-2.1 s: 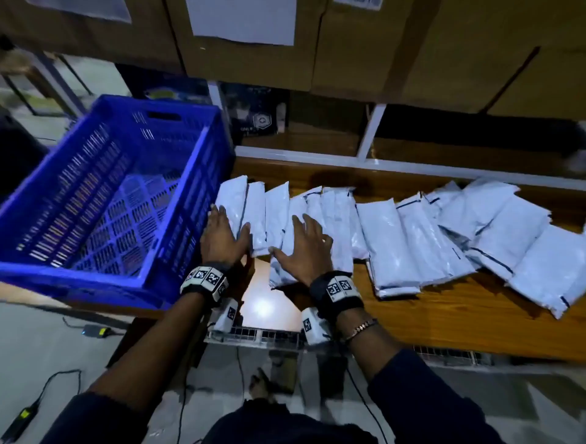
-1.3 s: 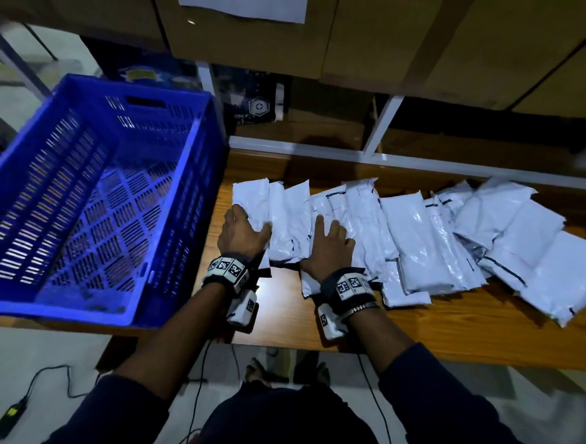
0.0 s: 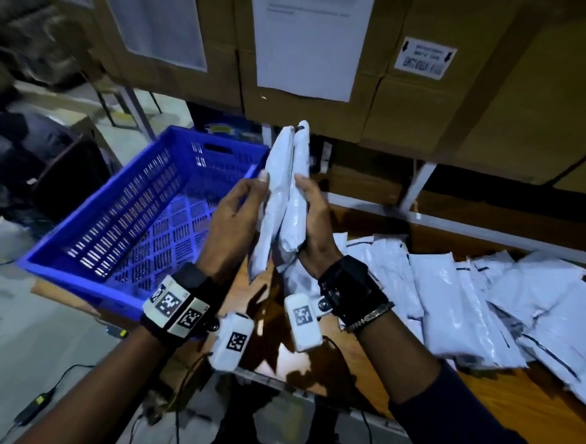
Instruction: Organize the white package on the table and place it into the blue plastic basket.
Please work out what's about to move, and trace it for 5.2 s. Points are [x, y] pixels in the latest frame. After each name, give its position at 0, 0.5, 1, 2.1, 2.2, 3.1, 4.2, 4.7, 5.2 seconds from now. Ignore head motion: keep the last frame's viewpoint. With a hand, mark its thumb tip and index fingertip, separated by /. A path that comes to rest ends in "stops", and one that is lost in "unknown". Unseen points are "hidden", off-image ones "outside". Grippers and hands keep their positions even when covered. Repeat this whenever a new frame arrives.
white plastic package: [274, 197] [179, 175] [175, 186] [170, 183] [172, 178] [164, 179] [167, 182] stops
white plastic package: [297, 190] [210, 161] [193, 178] [185, 181] [186, 176] [174, 182] [181, 190] stops
white plastic package: hidden hidden hidden hidden hidden hidden [302, 252] [287, 253] [282, 250]
left hand: [264, 178]/[274, 189] [176, 162]/[178, 155] [125, 181]/[128, 168] [129, 179]/[134, 164] [128, 178]/[133, 164] [134, 184]/[135, 168] [327, 253]/[310, 233] [299, 274]/[284, 239] [292, 271]/[282, 239]
right hand: [288, 182]/[276, 186] [181, 161]/[197, 163] [165, 192]/[199, 186] [159, 199]/[193, 181] [161, 192]/[192, 177] [171, 176]/[171, 175] [351, 256]/[358, 242] [310, 266]/[340, 247] [302, 264]/[334, 248]

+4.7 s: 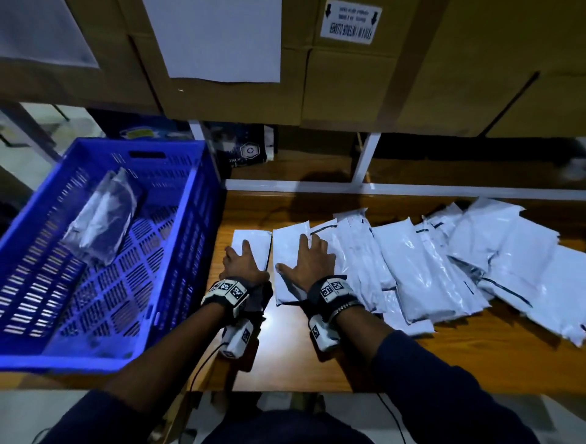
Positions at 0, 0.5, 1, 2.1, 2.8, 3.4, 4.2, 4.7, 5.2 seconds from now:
white plastic package: [250, 258] [246, 258] [252, 216] [116, 207] [102, 200] [107, 198] [108, 211] stops
white plastic package: [290, 259] [284, 258] [312, 214] [124, 197] [108, 195] [113, 193] [125, 213] stops
white plastic package: [328, 252] [328, 252] [328, 252] [328, 252] [328, 252] [328, 252] [328, 252] [328, 252] [318, 263]
left hand: [268, 276]/[244, 242] [260, 274]/[241, 242] [268, 217]/[241, 196] [55, 206]/[57, 198] [37, 226]/[30, 202] [44, 238]/[25, 195] [193, 200]/[182, 157] [320, 261]/[301, 243] [339, 267]/[313, 245]
right hand: [278, 265]/[304, 237] [269, 264]/[297, 239] [298, 202]/[321, 192] [103, 187]/[129, 189] [87, 188]/[135, 190] [90, 188]/[127, 187] [218, 156]/[228, 143] [343, 242]/[351, 225] [356, 262]/[356, 245]

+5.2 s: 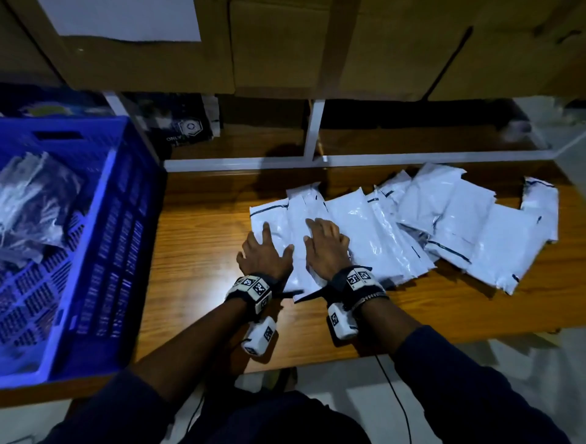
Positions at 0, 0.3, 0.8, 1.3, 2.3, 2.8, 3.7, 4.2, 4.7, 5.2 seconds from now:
white plastic package: [271, 243] [254, 253] [241, 244] [205, 200] [35, 204] [49, 194] [47, 197] [25, 192] [47, 204] [47, 204]
white plastic package: [308, 243] [299, 247] [297, 241] [277, 185] [54, 182] [67, 176] [71, 188] [57, 180] [79, 194] [69, 200]
left hand: [291, 245]/[264, 224] [272, 249]/[245, 227] [255, 248]/[233, 222] [215, 190]/[195, 168] outside outside outside outside outside [170, 162]/[161, 147]
right hand: [308, 237]/[308, 220] [291, 239]/[306, 218] [285, 250]/[307, 219] [273, 179]/[275, 167] [30, 168]/[47, 168] [40, 183]/[77, 181] [31, 183]/[82, 183] outside/[55, 161] [20, 149]/[72, 156] [195, 133]/[199, 131]

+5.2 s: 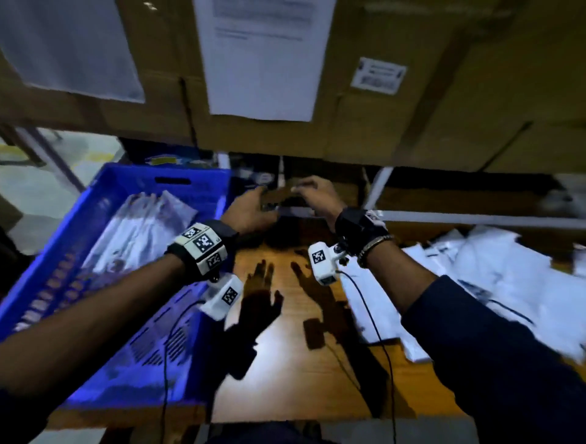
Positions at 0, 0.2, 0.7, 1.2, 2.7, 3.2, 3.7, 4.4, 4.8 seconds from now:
white plastic package: [371, 298] [371, 298] [366, 280] [360, 285] [170, 221] [174, 230] [160, 230] [166, 236] [158, 231]
white plastic package: hidden hidden [423, 281] [424, 286] [191, 209] [185, 210] [169, 217] [178, 217] [167, 222]
left hand: [281, 213]/[268, 199] [332, 241]/[319, 222] [394, 288]/[349, 265] [380, 296]/[345, 263] [166, 206]/[168, 203] [105, 231]/[76, 220] [103, 237]/[74, 216] [106, 237]/[73, 212] [101, 237]/[70, 212]
right hand: [294, 189]/[295, 187] [358, 223]/[362, 221] [404, 286]/[416, 264] [404, 290]/[419, 259] [172, 202]/[183, 202] [167, 212]/[209, 212] [155, 214]/[190, 223] [143, 215]/[184, 227] [143, 251]/[178, 214]

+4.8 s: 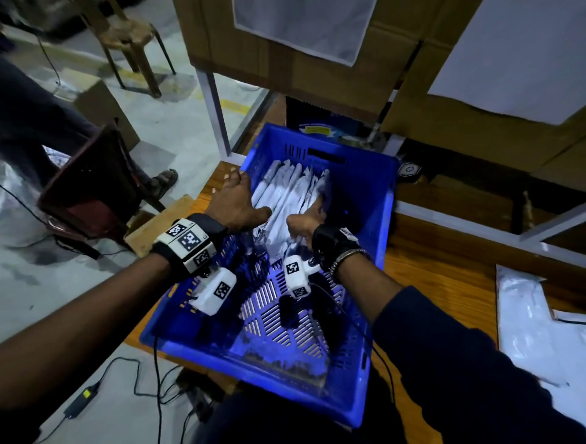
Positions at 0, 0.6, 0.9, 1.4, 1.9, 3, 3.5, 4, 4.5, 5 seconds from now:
white plastic package: [305, 209] [302, 208] [311, 217] [319, 219] [319, 219] [319, 219] [319, 219] [319, 219] hidden hidden
white plastic package: [317, 201] [314, 200] [321, 212] [323, 217] stops
white plastic package: [528, 322] [528, 322] [528, 322] [528, 322] [528, 322] [479, 312] [520, 321] [530, 297] [405, 229] [342, 211]
white plastic package: outside outside outside outside outside [563, 371] outside [568, 296] [446, 224] [357, 203]
left hand: [269, 210]/[241, 174] [274, 206]/[244, 185] [286, 204]/[255, 186] [460, 234]/[439, 200] [547, 340]/[513, 308] [506, 341]/[477, 294] [572, 330]/[509, 286] outside/[564, 271] [373, 213]/[346, 196] [270, 210]/[239, 177]
right hand: [288, 227]/[323, 194] [282, 229]/[317, 193] [303, 211]/[342, 186] [462, 226]/[473, 205] [584, 349]/outside [539, 371]/[573, 343] outside [541, 265]/[502, 254] [429, 204]/[409, 197] [340, 174]/[355, 178]

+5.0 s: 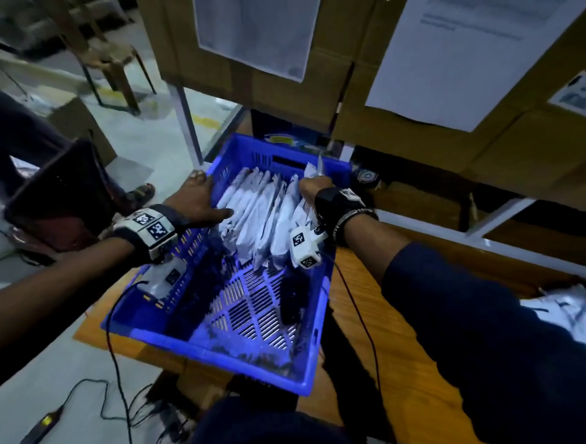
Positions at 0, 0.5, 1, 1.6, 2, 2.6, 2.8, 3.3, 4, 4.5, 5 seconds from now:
white plastic package: [303, 211] [284, 215] [276, 206] [292, 210] [285, 206] [288, 224] [288, 224] [288, 224] hidden hidden hidden
white plastic package: [315, 201] [298, 206] [289, 202] [304, 206] [298, 207] [309, 234] [315, 235] [332, 238] hidden hidden hidden
white plastic package: [536, 346] [536, 346] [536, 346] [536, 346] [536, 346] [536, 346] [536, 346] [536, 346] [516, 337] [494, 333] [569, 285]
left hand: [233, 207]/[206, 179] [235, 210]/[207, 189] [225, 225]/[213, 178] [233, 220]/[209, 170] [235, 219]/[209, 171] [294, 210]/[269, 179] [373, 219]/[355, 186] [510, 329]/[484, 300] [568, 360]/[527, 324] [537, 356]/[494, 305] outside/[581, 254]
right hand: [299, 176]/[314, 181] [288, 193]/[297, 199] [272, 183]/[300, 203] [285, 194]/[304, 206] [249, 204]/[295, 207] [299, 195]/[301, 199] [374, 199]/[370, 206] [531, 316]/[530, 304] outside outside outside

